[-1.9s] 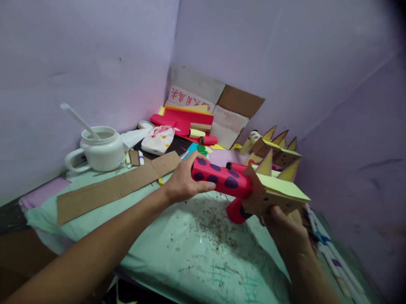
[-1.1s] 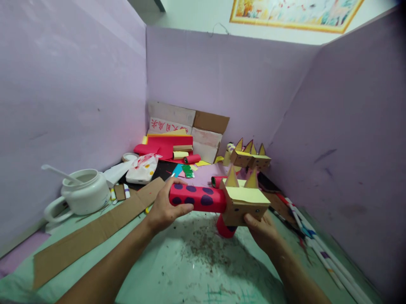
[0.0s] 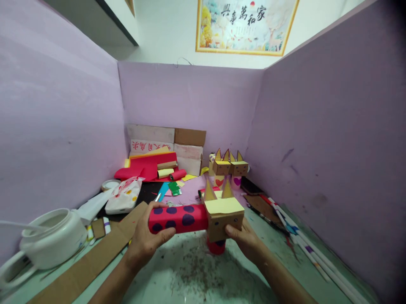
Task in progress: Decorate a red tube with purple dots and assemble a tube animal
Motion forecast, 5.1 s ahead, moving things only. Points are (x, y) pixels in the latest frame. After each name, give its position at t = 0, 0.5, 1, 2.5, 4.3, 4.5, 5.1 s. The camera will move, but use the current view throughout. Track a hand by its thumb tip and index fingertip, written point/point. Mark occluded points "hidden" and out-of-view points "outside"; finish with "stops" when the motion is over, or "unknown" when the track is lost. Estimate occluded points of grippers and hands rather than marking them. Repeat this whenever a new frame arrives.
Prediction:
red tube with purple dots: (178, 220) (178, 218) (178, 218) (173, 212) (177, 211) (176, 212) (172, 213)
cardboard animal head on a red tube neck: (223, 217) (223, 217) (223, 218) (219, 211) (224, 214) (214, 217) (213, 215)
left hand: (175, 225)/(166, 210) (175, 225)/(166, 210) (176, 223)/(165, 209) (173, 218)/(164, 203) (153, 205)/(161, 197) unknown
right hand: (226, 227)/(215, 202) (227, 227)/(216, 200) (226, 228)/(217, 197) (230, 237)/(216, 194) (237, 229)/(223, 195) (227, 234)/(219, 192) (225, 233)/(217, 191)

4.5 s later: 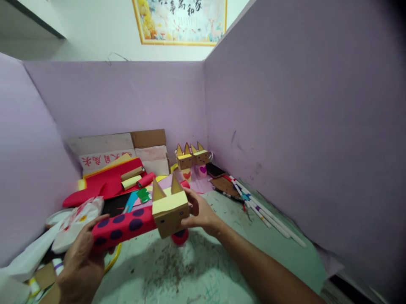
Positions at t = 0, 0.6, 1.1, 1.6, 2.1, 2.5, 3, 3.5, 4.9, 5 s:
red tube with purple dots: (134, 223) (129, 226) (126, 229) (128, 229) (129, 229) (128, 230) (126, 230) (125, 230) (130, 231) (126, 226)
cardboard animal head on a red tube neck: (171, 215) (170, 213) (172, 215) (174, 216) (173, 216) (173, 216) (172, 216) (171, 215) (178, 215) (183, 206)
right hand: (181, 227)/(177, 189) (179, 227)/(175, 189) (181, 226)/(174, 190) (179, 222)/(173, 195) (178, 223)/(172, 195) (179, 224)/(172, 196) (178, 224)/(171, 194) (178, 224)/(171, 194) (190, 219)/(177, 197) (196, 206)/(184, 191)

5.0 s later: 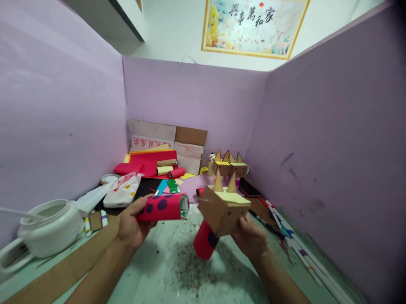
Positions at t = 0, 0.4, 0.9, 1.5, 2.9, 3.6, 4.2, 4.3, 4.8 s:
red tube with purple dots: (162, 208) (148, 196) (158, 202) (169, 212) (170, 216) (169, 217) (170, 217) (170, 217) (174, 213)
cardboard animal head on a red tube neck: (221, 212) (225, 204) (226, 213) (209, 216) (227, 215) (224, 216) stops
left hand: (147, 199)/(151, 196) (134, 195)/(135, 195) (145, 197)/(146, 199) (158, 204)/(160, 202) (159, 210)/(158, 205) (160, 213)/(159, 207) (159, 212)/(158, 208) (160, 211)/(159, 208) (170, 226)/(163, 199)
right hand: (240, 217)/(223, 196) (241, 203)/(229, 195) (242, 208)/(230, 202) (226, 208)/(219, 199) (242, 220)/(230, 200) unknown

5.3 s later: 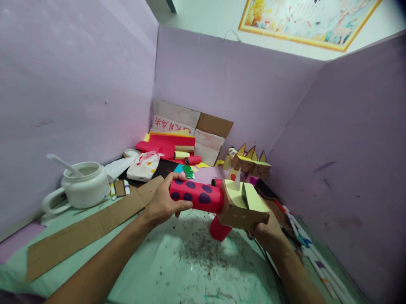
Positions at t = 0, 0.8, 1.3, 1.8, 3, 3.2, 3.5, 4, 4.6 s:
left hand: (195, 203)/(184, 182) (190, 203)/(183, 181) (192, 202)/(183, 182) (192, 199)/(183, 177) (192, 195)/(184, 180) (190, 189)/(185, 182) (188, 189)/(185, 184) (184, 191)/(185, 186) (183, 191)/(185, 187)
right hand: (258, 228)/(244, 191) (260, 225)/(246, 192) (260, 224)/(245, 191) (266, 224)/(249, 191) (261, 226)/(242, 190) (260, 223)/(246, 195) (264, 220)/(248, 200) (263, 226)/(242, 198) (255, 228)/(253, 216)

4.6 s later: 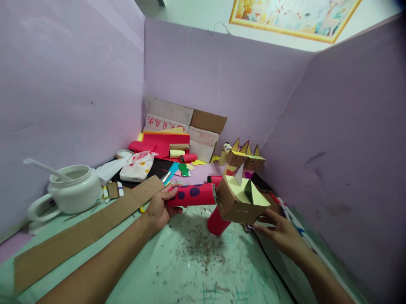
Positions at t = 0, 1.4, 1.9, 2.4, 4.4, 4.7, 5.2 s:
cardboard animal head on a red tube neck: (240, 203) (240, 203) (240, 203) (240, 203) (240, 203) (240, 203) (247, 212)
patterned hot glue gun: (249, 226) hidden hidden (257, 200) (262, 227) (262, 230) hidden

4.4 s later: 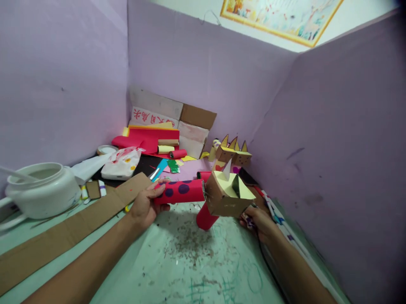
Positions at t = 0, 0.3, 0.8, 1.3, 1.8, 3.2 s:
cardboard animal head on a red tube neck: (227, 197) (227, 197) (234, 206) (233, 202) (231, 201) (229, 200)
left hand: (165, 186)/(167, 181) (166, 186)/(168, 181) (171, 187)/(169, 180) (173, 186)/(169, 179) (177, 181)/(170, 179) (176, 181)/(172, 180)

